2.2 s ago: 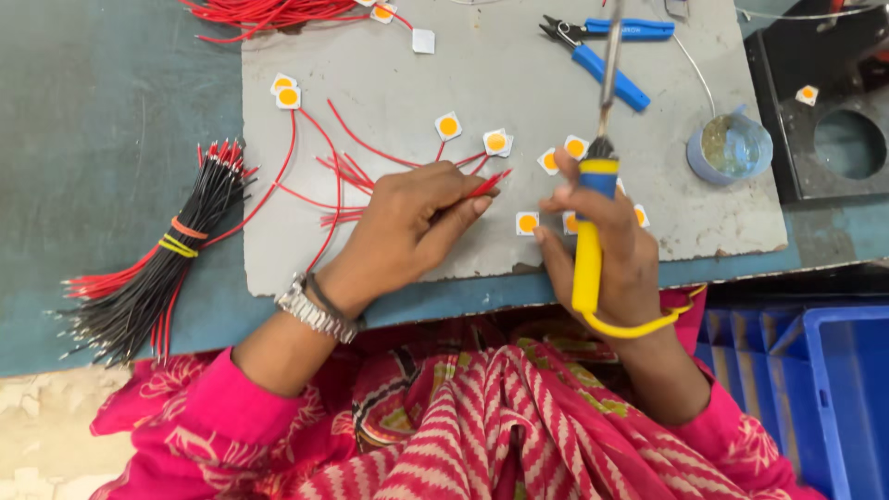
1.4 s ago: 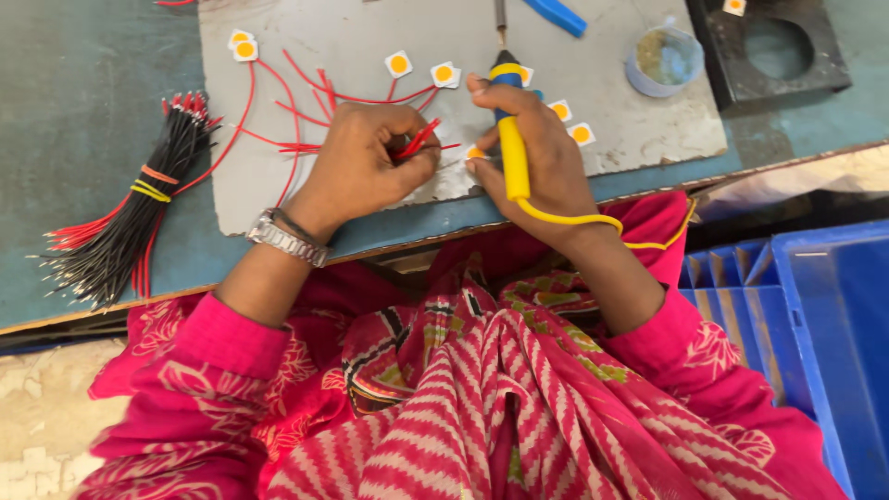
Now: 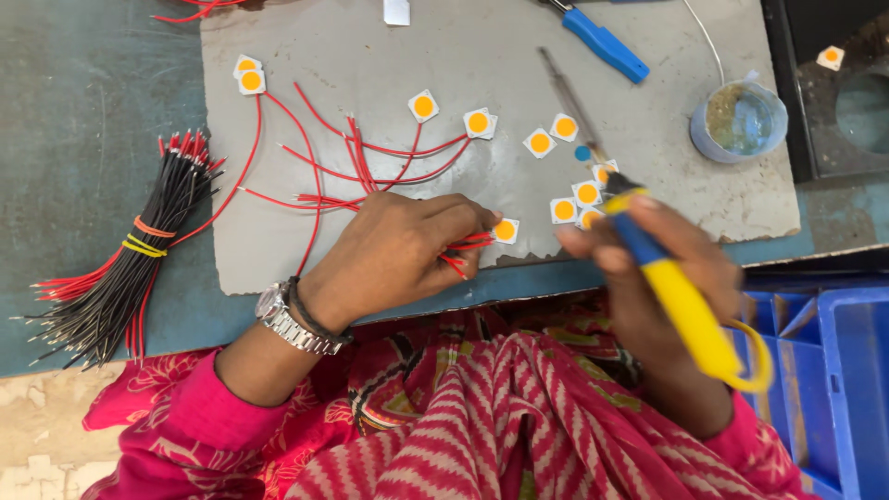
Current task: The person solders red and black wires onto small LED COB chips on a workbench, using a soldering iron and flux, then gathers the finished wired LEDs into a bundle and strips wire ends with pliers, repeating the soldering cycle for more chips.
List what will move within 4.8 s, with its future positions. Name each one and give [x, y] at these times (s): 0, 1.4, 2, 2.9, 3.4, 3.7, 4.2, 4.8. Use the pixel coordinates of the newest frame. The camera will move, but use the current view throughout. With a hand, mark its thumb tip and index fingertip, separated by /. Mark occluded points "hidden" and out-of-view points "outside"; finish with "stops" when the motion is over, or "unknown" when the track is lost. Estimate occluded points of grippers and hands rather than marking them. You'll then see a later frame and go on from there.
yellow and blue soldering iron: [628, 215] [664, 253] [674, 251] [677, 261] [665, 252] [665, 251] [700, 235] [585, 94]
small bunch of red wires: [396, 222] [404, 219] [405, 217] [405, 218] [404, 219] [404, 220] [403, 220] [376, 181]
white and yellow LED chip: [506, 231] [510, 224] [510, 223] [511, 222] [511, 223] [511, 224] [509, 226] [498, 183]
left hand: [469, 247]/[486, 228] [475, 260]/[489, 219] [474, 259]/[491, 219] [475, 259]/[491, 220] [478, 262]/[489, 220] [478, 257]/[488, 219] [477, 258]/[487, 220] [445, 163]/[438, 154]
right hand: [608, 254]/[638, 213] [688, 235]/[687, 233] [702, 232]/[697, 233] [700, 244]/[698, 240] [686, 236]/[687, 231] [688, 237]/[688, 231] [740, 217]/[732, 213] [557, 151]/[561, 123]

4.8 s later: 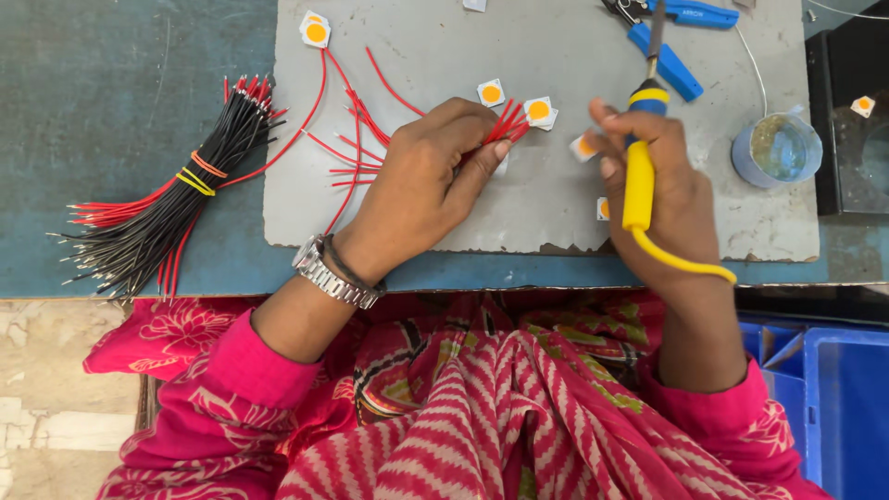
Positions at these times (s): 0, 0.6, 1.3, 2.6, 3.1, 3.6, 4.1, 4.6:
yellow and blue soldering iron: [647, 106] [618, 163] [597, 181] [693, 305] [681, 298] [699, 290] [681, 278] [683, 274]
small bunch of red wires: [431, 156] [432, 192] [434, 220] [438, 216] stops
white and yellow LED chip: [547, 176] [548, 112] stops
white and yellow LED chip: [585, 144] [542, 221] [534, 232] stops
left hand: [502, 149]/[495, 140] [499, 209]/[503, 199] [483, 258]/[490, 240] [495, 255]/[500, 241] [494, 258]/[499, 242] [496, 257]/[503, 240] stops
right hand: [608, 157]/[619, 130] [548, 225]/[583, 193] [536, 246]/[568, 216] [730, 314]/[728, 300] [710, 293]/[711, 279] [745, 282]/[729, 273] [722, 264]/[709, 265] [726, 260]/[715, 261]

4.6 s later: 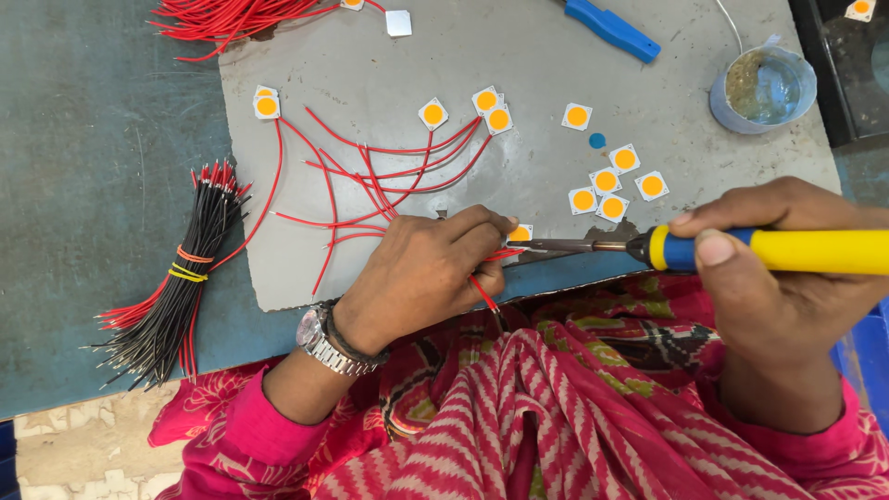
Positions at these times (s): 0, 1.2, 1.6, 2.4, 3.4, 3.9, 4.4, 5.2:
yellow and blue soldering iron: [672, 249] [555, 123] [562, 122] [542, 120] [545, 137] [540, 151] [793, 194] outside
small bunch of red wires: [421, 237] [377, 190] [372, 186] [381, 216] [391, 230] [400, 237] stops
white and yellow LED chip: [520, 235] [443, 100] [432, 101] stops
white and yellow LED chip: [576, 117] [523, 167] [516, 173] [502, 206] [512, 207] [507, 221] stops
left hand: [487, 264]/[493, 243] [441, 157]/[434, 149] [432, 163]/[441, 154] [455, 213]/[449, 205] [475, 237]/[473, 225] [480, 256]/[471, 232] [481, 248]/[482, 227] [475, 253]/[466, 244]
right hand: [711, 227]/[706, 227] [548, 192]/[537, 155] [523, 209]/[533, 159] [506, 217]/[517, 155] [519, 221]/[521, 175] [520, 233]/[521, 186] [737, 249]/[788, 215] [877, 278]/outside

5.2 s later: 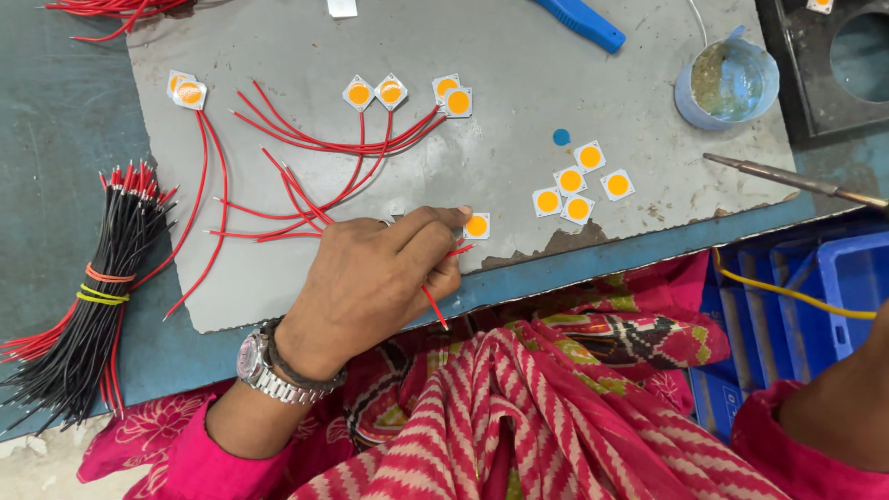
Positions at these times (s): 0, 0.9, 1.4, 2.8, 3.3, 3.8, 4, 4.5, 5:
yellow and blue soldering iron: [854, 196] [838, 174] [834, 177] [644, 256] [639, 257] [649, 252] [643, 250] [639, 249] [663, 243]
small bunch of red wires: [365, 242] [367, 240] [372, 240] [379, 233] stops
left hand: [443, 252]/[434, 245] [447, 247]/[440, 237] [449, 245]/[446, 232] [457, 245]/[449, 235] [457, 245]/[449, 235] [460, 247]/[449, 237] [461, 250]/[449, 236] [455, 243]/[456, 228] [454, 243]/[457, 226]
right hand: [830, 270]/[875, 244] [815, 276]/[831, 252] [822, 276]/[825, 255] [665, 247]/[665, 225] [658, 240]/[658, 231] [671, 236]/[674, 230] [657, 234]/[664, 226] [654, 237]/[664, 229] [689, 237]/[689, 231]

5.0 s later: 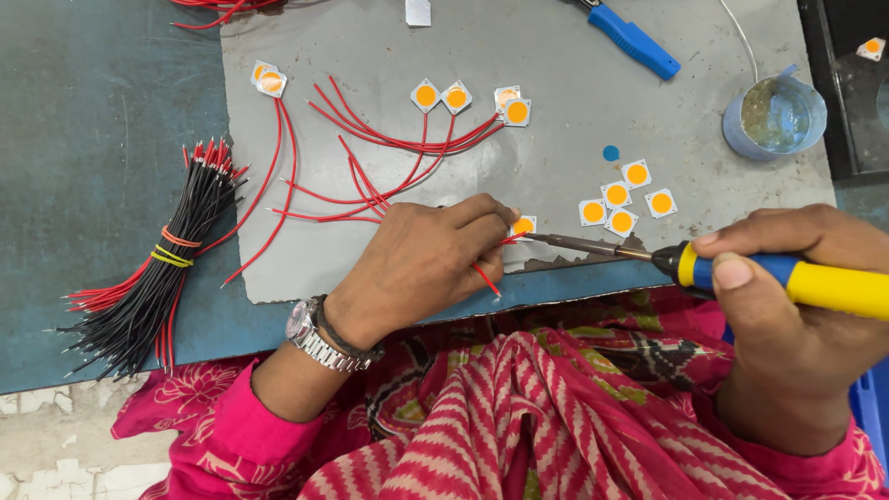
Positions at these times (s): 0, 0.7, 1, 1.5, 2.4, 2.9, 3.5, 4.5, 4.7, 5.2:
yellow and blue soldering iron: [700, 268] [690, 176] [611, 192] [579, 185] [584, 195] [781, 232] [708, 277] [738, 249] [712, 250] [703, 250]
small bunch of red wires: [421, 228] [386, 206] [374, 204] [406, 225] [419, 239] [422, 240] [426, 234] stops
white and yellow LED chip: [522, 226] [490, 138] [507, 152] stops
white and yellow LED chip: [592, 212] [592, 212] [551, 218] [540, 225] [527, 241] [530, 238] [535, 234] stops
left hand: [490, 250]/[494, 234] [453, 181]/[453, 166] [440, 180]/[444, 170] [486, 242]/[488, 230] [497, 277]/[505, 242] [501, 272]/[501, 245] [504, 266]/[511, 237] [506, 265]/[512, 237] [508, 266]/[510, 240] [508, 267]/[520, 231]
right hand: [728, 264]/[726, 259] [649, 211]/[645, 197] [588, 226]/[581, 212] [544, 240]/[549, 213] [542, 252]/[554, 222] [785, 261]/[812, 228] [727, 277]/[738, 249] [764, 238]/[759, 233] [740, 232]/[737, 231] [729, 233]/[730, 233]

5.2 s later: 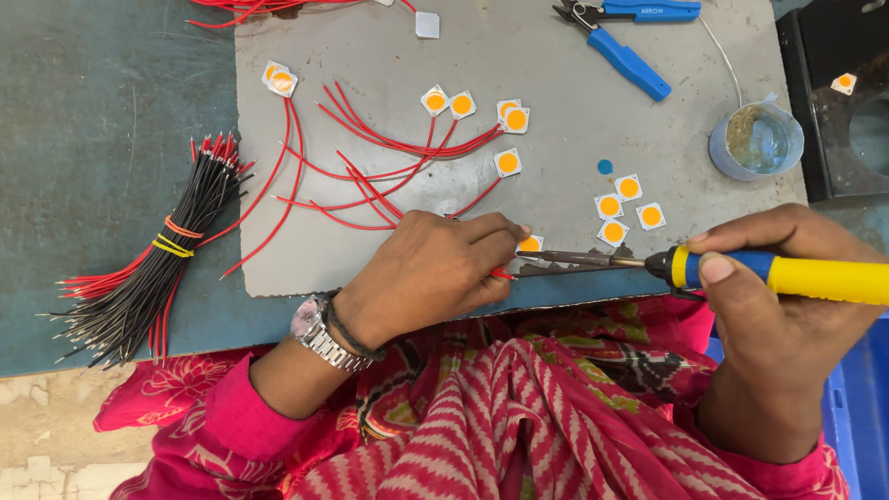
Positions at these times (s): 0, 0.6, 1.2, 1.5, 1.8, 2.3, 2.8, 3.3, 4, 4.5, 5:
yellow and blue soldering iron: [692, 268] [729, 271] [679, 209] [634, 212] [703, 184] [624, 149] [610, 148] [710, 179] [741, 245] [722, 238] [745, 244]
small bunch of red wires: [424, 239] [422, 239] [373, 203] [398, 208] [414, 193] [397, 215] [393, 221] [392, 218] [404, 216] stops
white and yellow LED chip: [529, 244] [529, 246] [481, 130] stops
white and yellow LED chip: [613, 233] [613, 233] [606, 234] [564, 232] stops
white and yellow LED chip: [608, 206] [608, 206] [608, 206] [608, 206] [608, 206] [557, 184] [541, 195] stops
left hand: [502, 277]/[515, 242] [501, 277]/[509, 246] [439, 183]/[445, 166] [474, 212]/[484, 191] [525, 190]/[519, 184] [502, 214]/[507, 196] [512, 238]/[523, 207] [505, 231]/[532, 199] [517, 221]/[532, 196] stops
right hand: [717, 253]/[718, 253] [763, 268]/[761, 263] [648, 237]/[645, 219] [597, 234]/[613, 222] [627, 225]/[679, 198] [565, 212]/[592, 166] [553, 216]/[582, 168] [704, 219]/[746, 169] [781, 241]/[774, 238] [755, 231]/[746, 218] [784, 236]/[768, 231]

